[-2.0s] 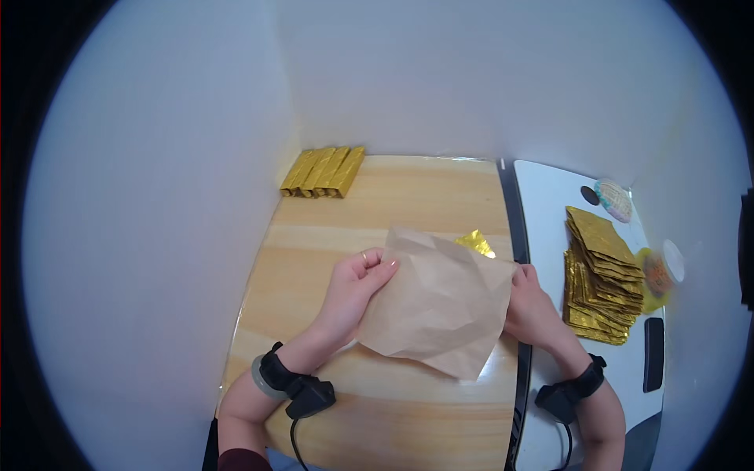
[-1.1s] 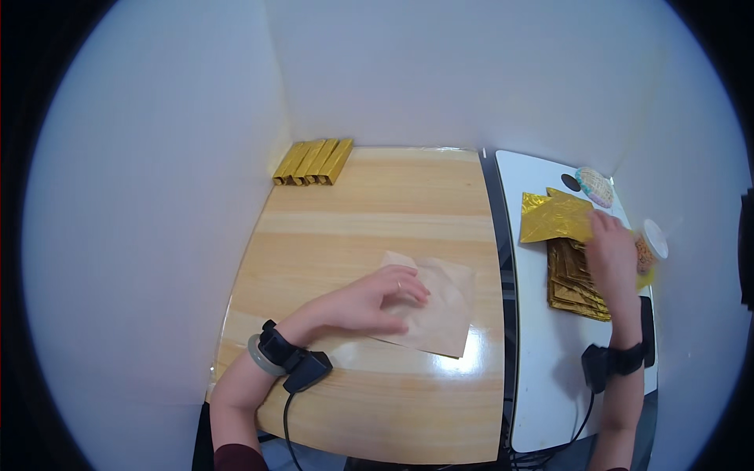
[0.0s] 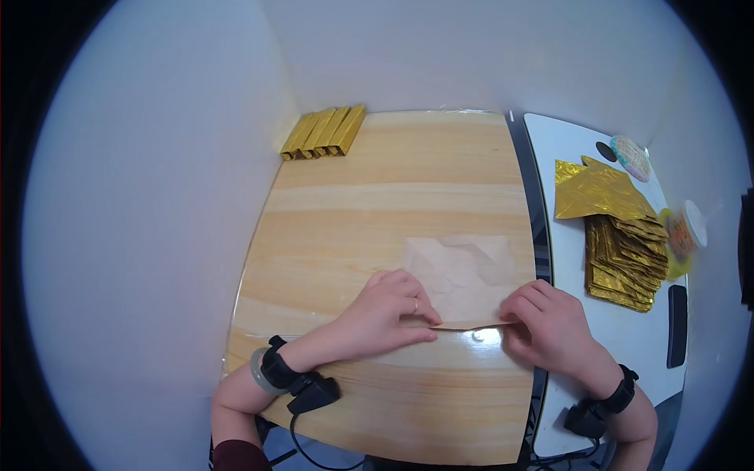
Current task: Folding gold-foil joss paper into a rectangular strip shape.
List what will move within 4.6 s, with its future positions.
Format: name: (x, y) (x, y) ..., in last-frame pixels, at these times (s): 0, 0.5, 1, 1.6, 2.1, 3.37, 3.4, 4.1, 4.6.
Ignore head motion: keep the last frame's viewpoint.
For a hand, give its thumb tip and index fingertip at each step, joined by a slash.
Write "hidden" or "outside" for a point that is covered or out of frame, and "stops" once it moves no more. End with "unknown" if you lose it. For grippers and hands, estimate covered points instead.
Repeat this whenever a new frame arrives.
gold-foil joss paper sheet with tan backing: (459, 283) (455, 297) (457, 299) (455, 300) (448, 289) (453, 284) stops
left hand: (429, 345)/(428, 330) (433, 366)/(428, 356) (430, 360)/(429, 347) (418, 363)/(454, 349) (408, 358)/(453, 343) (427, 350)/(456, 326) (428, 349)/(458, 324) (420, 356)/(455, 299) (421, 354)/(450, 325)
right hand: (513, 329)/(512, 319) (498, 348)/(504, 340) (501, 349)/(509, 337) (493, 350)/(510, 334) (498, 334)/(512, 316) (501, 336)/(496, 318) (491, 350)/(479, 331) (498, 388)/(478, 339) (529, 365)/(511, 324)

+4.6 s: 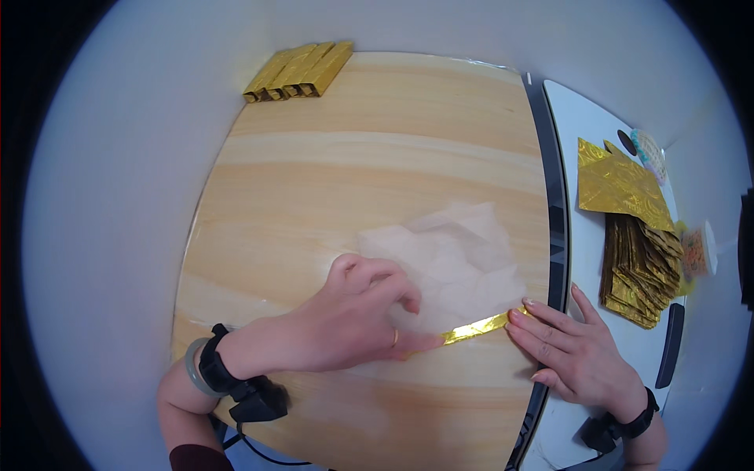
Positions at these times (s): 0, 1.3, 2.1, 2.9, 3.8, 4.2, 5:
gold-foil joss paper sheet with tan backing: (450, 271) (436, 250) (483, 293) (497, 269) (483, 293) (475, 286) (461, 275)
left hand: (401, 356)/(440, 326) (444, 339)/(440, 323) (442, 288)/(439, 284) (405, 229)/(420, 208) (397, 236)/(421, 231) (398, 216)/(415, 209) (430, 357)/(434, 333)
right hand: (526, 378)/(511, 328) (508, 315)/(503, 301) (549, 275)/(545, 262) (562, 285)/(555, 272) (541, 330)/(568, 250) (519, 342)/(504, 331) (492, 350)/(484, 331)

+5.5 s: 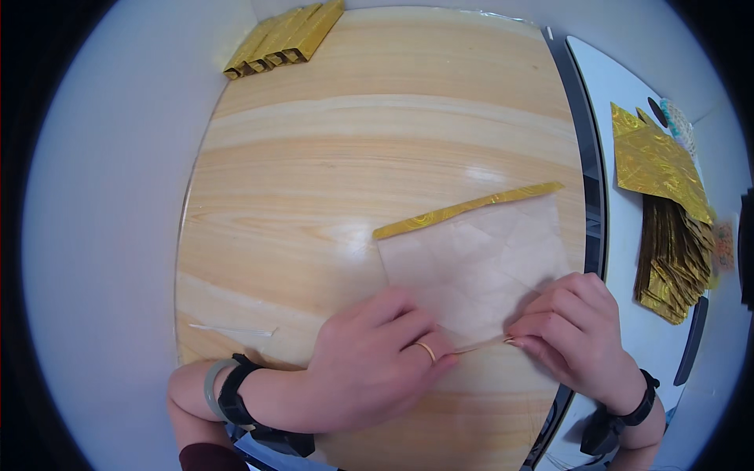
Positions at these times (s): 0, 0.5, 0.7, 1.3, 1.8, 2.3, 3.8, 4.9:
gold-foil joss paper sheet with tan backing: (477, 268) (474, 266) (472, 264) (459, 245) (452, 248) (453, 248) (535, 271) (549, 299)
left hand: (442, 358)/(438, 355) (433, 351)/(439, 343) (423, 354)/(472, 339) (419, 357)/(467, 333) (394, 372)/(434, 337) (395, 380)/(419, 341) (501, 303)/(516, 303) (462, 262)/(465, 254)
right hand: (517, 339)/(523, 328) (523, 327)/(538, 314) (527, 323)/(547, 309) (483, 401)/(479, 336) (545, 341)/(540, 272) (481, 405)/(467, 330) (562, 303)/(569, 290) (637, 261)/(637, 253)

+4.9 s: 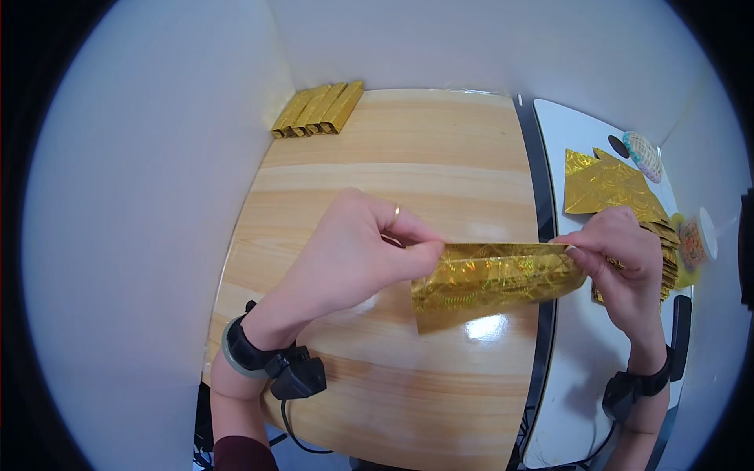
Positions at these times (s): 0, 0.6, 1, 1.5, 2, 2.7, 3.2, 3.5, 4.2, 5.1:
gold-foil joss paper sheet with tan backing: (495, 280) (464, 274) (442, 288) stops
left hand: (433, 255)/(436, 254) (449, 304)/(457, 293) (408, 349)/(411, 343) (419, 371)/(414, 360) (422, 362)/(414, 354) (398, 359)/(409, 351) (403, 358)/(411, 350) (415, 373)/(448, 343) (400, 385)/(433, 358) (406, 379)/(418, 363)
right hand: (568, 252)/(561, 243) (510, 333)/(499, 319) (508, 338)/(500, 328) (512, 352)/(499, 339) (511, 342)/(498, 327) (507, 336)/(501, 327) (508, 335)/(508, 321) (510, 337)/(508, 326) (510, 364)/(500, 340) (508, 365)/(496, 332)

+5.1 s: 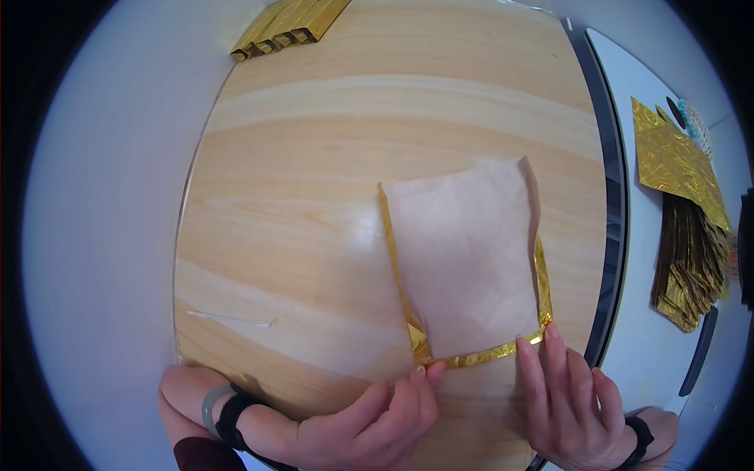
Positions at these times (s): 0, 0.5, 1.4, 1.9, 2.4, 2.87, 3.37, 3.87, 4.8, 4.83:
gold-foil joss paper sheet with tan backing: (468, 261) (467, 262) (485, 266) (489, 262) (484, 253) (483, 250) (485, 250) (491, 268) (465, 271) (464, 271)
left hand: (413, 388)/(429, 369) (405, 379)/(432, 360) (431, 376)/(440, 352) (431, 377)/(437, 353) (423, 360)/(436, 351) (418, 358)/(443, 347) (447, 371)/(442, 351) (422, 375)/(453, 370) (401, 376)/(415, 369) (402, 376)/(410, 367)
right hand: (542, 380)/(535, 338) (549, 362)/(556, 320) (502, 387)/(475, 375) (474, 379)/(452, 372) (476, 372)/(469, 365) (471, 368)/(475, 357) (462, 368)/(483, 349) (537, 367)/(554, 330) (548, 352)/(554, 342) (548, 352)/(554, 342)

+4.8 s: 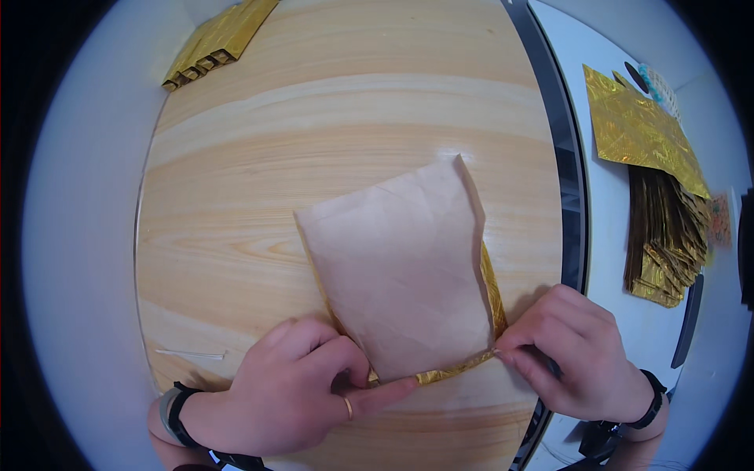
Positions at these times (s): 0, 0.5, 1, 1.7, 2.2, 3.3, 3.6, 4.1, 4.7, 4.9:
gold-foil joss paper sheet with tan backing: (403, 278) (398, 272) (398, 271) (400, 260) (402, 266) (422, 269) (407, 270) (402, 273) stops
left hand: (359, 390)/(362, 382) (348, 405)/(396, 381) (368, 409)/(423, 386) (375, 393)/(437, 355) (359, 393)/(430, 377) (351, 396)/(378, 383) (342, 400)/(368, 380) (346, 405)/(356, 390) (363, 389)/(367, 379) (363, 379)/(365, 370)
right hand: (507, 355)/(510, 346) (509, 348)/(510, 340) (516, 357)/(503, 340) (507, 379)/(483, 345) (506, 377)/(458, 356) (533, 374)/(510, 341) (526, 372)/(502, 338) (527, 369)/(503, 339) (519, 348)/(493, 328) (515, 346)/(500, 327)

